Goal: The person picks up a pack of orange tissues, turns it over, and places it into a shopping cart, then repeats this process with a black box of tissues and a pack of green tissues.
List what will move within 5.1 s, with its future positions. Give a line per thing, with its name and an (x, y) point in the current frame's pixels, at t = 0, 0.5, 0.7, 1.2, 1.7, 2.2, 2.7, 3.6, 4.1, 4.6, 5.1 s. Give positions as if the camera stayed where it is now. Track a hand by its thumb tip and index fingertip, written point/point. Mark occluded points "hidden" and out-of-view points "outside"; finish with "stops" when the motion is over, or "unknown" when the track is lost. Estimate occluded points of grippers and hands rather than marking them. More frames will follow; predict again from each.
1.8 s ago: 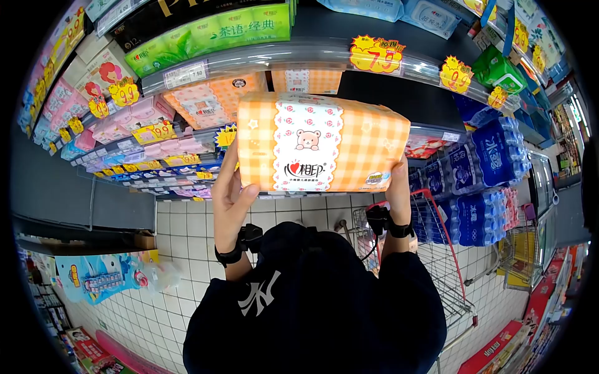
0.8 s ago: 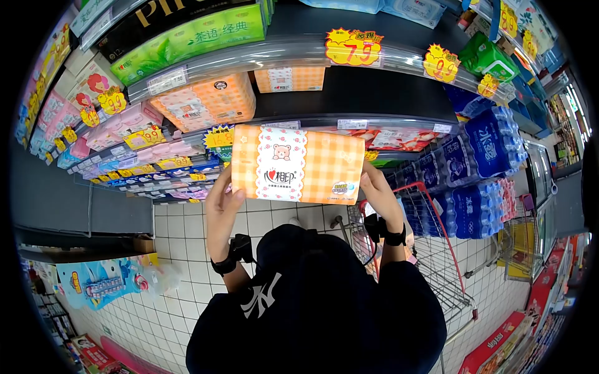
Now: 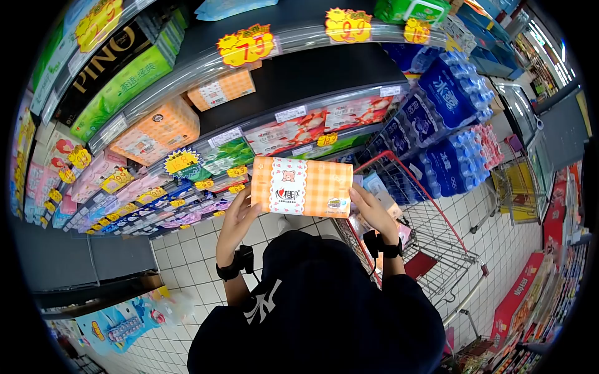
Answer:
orange checkered tissue pack: (301, 187) (321, 209) (328, 215) (363, 227) (382, 247) (391, 245) (399, 248) stops
left hand: (260, 203)/(257, 185) (302, 207)/(297, 191) (319, 210)/(312, 193) (361, 222)/(358, 208) (390, 239)/(387, 232) (385, 242)/(384, 234) (378, 255)/(380, 247) (364, 236)/(362, 231) (358, 228)/(357, 223) (349, 225)/(351, 219) (317, 202)/(315, 196)
right hand: (351, 188)/(342, 179) (368, 227)/(364, 213) (376, 237)/(373, 223) (396, 247)/(392, 238) (402, 260)/(398, 259) (406, 261)/(406, 259) (393, 266)/(391, 266) (382, 257)/(381, 259) (365, 241)/(362, 239) (354, 236)/(360, 236) (343, 227)/(349, 224)

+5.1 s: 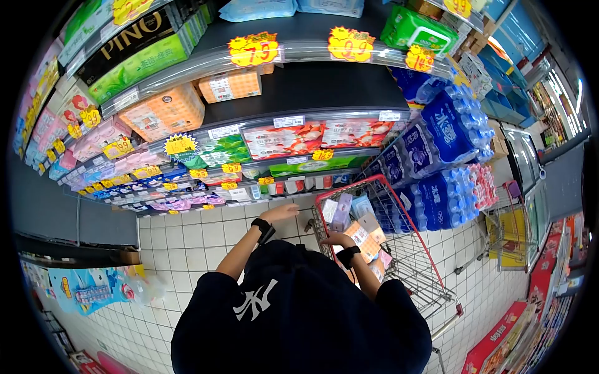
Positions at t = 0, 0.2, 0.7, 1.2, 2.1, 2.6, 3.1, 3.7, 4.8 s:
orange checkered tissue pack: (230, 85) (230, 85) (230, 85) (230, 85) (231, 90) (231, 90) (236, 96) (222, 98) (200, 140)
left hand: (299, 211)/(298, 205) (286, 195)/(286, 190) (241, 144)/(247, 139) (212, 113)/(213, 102) (220, 101)/(199, 91) (218, 101)/(199, 90) (212, 113)/(203, 98) (193, 120)/(185, 101) (147, 170)/(147, 150)
right hand: (320, 241)/(328, 239) (315, 233)/(316, 224) (297, 196)/(305, 180) (264, 127)/(261, 117) (245, 91)/(253, 79) (245, 91)/(255, 80) (252, 99)/(262, 92) (243, 99)/(250, 85) (233, 134)/(240, 113)

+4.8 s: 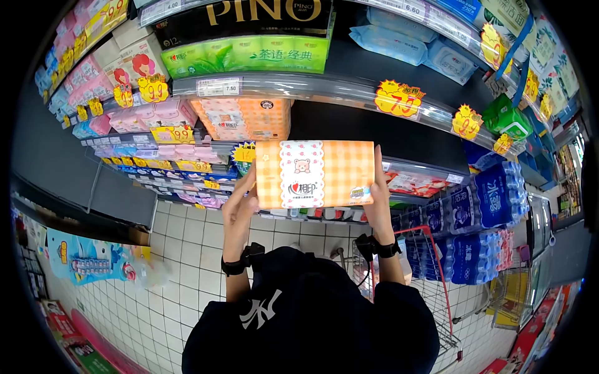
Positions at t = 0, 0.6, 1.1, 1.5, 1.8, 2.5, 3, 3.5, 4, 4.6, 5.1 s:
orange checkered tissue pack: (315, 173) (321, 193) (303, 211) (300, 228) (320, 243) (387, 297) (397, 318) (403, 316) (400, 311) stops
left hand: (253, 196)/(251, 168) (263, 212)/(261, 181) (252, 221)/(241, 186) (260, 235)/(245, 199) (284, 241)/(274, 211) (374, 300)/(382, 272) (377, 310)/(388, 290) (375, 305)/(376, 297) (375, 303)/(372, 293) (371, 308)/(368, 298) (363, 312)/(361, 303)
right hand: (366, 183)/(363, 156) (374, 197)/(370, 164) (345, 218)/(352, 170) (343, 231)/(348, 187) (361, 247)/(364, 216) (411, 312)/(420, 296) (407, 330)/(413, 330) (408, 323)/(406, 332) (388, 324)/(392, 321) (371, 341)/(371, 341) (365, 342)/(365, 342)

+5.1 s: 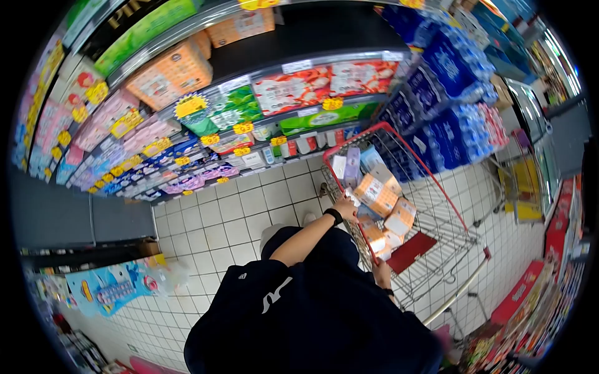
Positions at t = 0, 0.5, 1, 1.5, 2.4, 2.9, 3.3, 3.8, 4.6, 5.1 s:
orange checkered tissue pack: (401, 217) (401, 217) (401, 217) (401, 219) (363, 144) (296, 159) (290, 169) (314, 182) (329, 206) (286, 176)
left hand: (356, 223)/(351, 214) (359, 219)/(353, 214) (357, 214)/(355, 208) (334, 188)/(331, 185) (322, 166)/(304, 128) (290, 218)/(251, 153) (273, 242)/(239, 162) (282, 250)/(237, 177) (278, 240)/(246, 193) (265, 210)/(229, 162)
right hand: (372, 257)/(374, 258) (371, 256)/(373, 257) (368, 258)/(370, 258) (406, 214)/(418, 220) (370, 171)/(393, 138) (314, 224)/(336, 139) (303, 240)/(319, 155) (308, 214)/(316, 172) (309, 213)/(315, 174) (295, 225)/(310, 146)

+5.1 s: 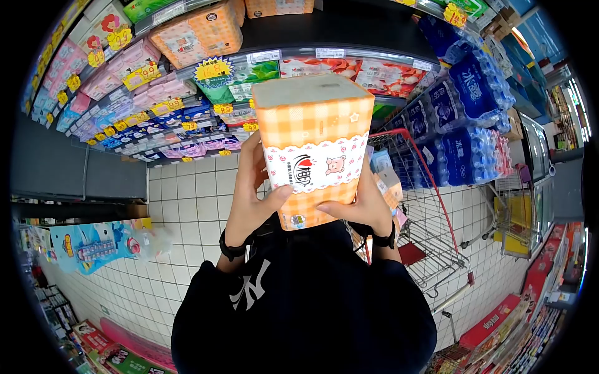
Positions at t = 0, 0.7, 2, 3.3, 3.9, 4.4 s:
orange checkered tissue pack: (314, 154) (323, 157) (377, 165) hidden hidden hidden
left hand: (294, 184)/(263, 127) (304, 187)/(273, 128) (243, 149)/(246, 136) (121, 25)/(117, 17) (125, 15)/(116, 5) (122, 26)/(118, 15)
right hand: (319, 205)/(348, 129) (332, 213)/(360, 131) (376, 170)/(382, 166) outside outside outside

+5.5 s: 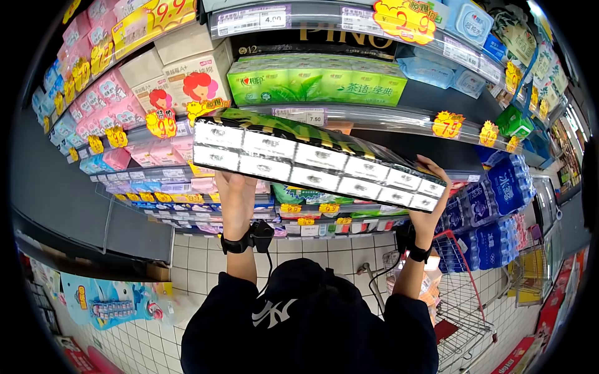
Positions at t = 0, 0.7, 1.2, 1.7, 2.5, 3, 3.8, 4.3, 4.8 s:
black PINO tissue pack: (320, 161) (355, 183) (374, 204) (410, 218) (467, 238) (488, 255) (476, 291) (438, 304) (427, 304)
left hand: (230, 171)/(227, 139) (270, 187)/(248, 155) (289, 207)/(265, 162) (331, 231)/(308, 176) (400, 207)/(387, 183) (449, 218)/(443, 215) (463, 259)/(455, 263) (432, 276)/(423, 277) (422, 277)/(422, 268)
right hand: (402, 193)/(429, 164) (437, 200)/(467, 191) (445, 221)/(480, 233) (460, 228)/(492, 237) (489, 266)/(500, 254) (504, 275)/(513, 262) (485, 310)/(487, 306) (449, 320)/(445, 323) (436, 323)/(435, 322)

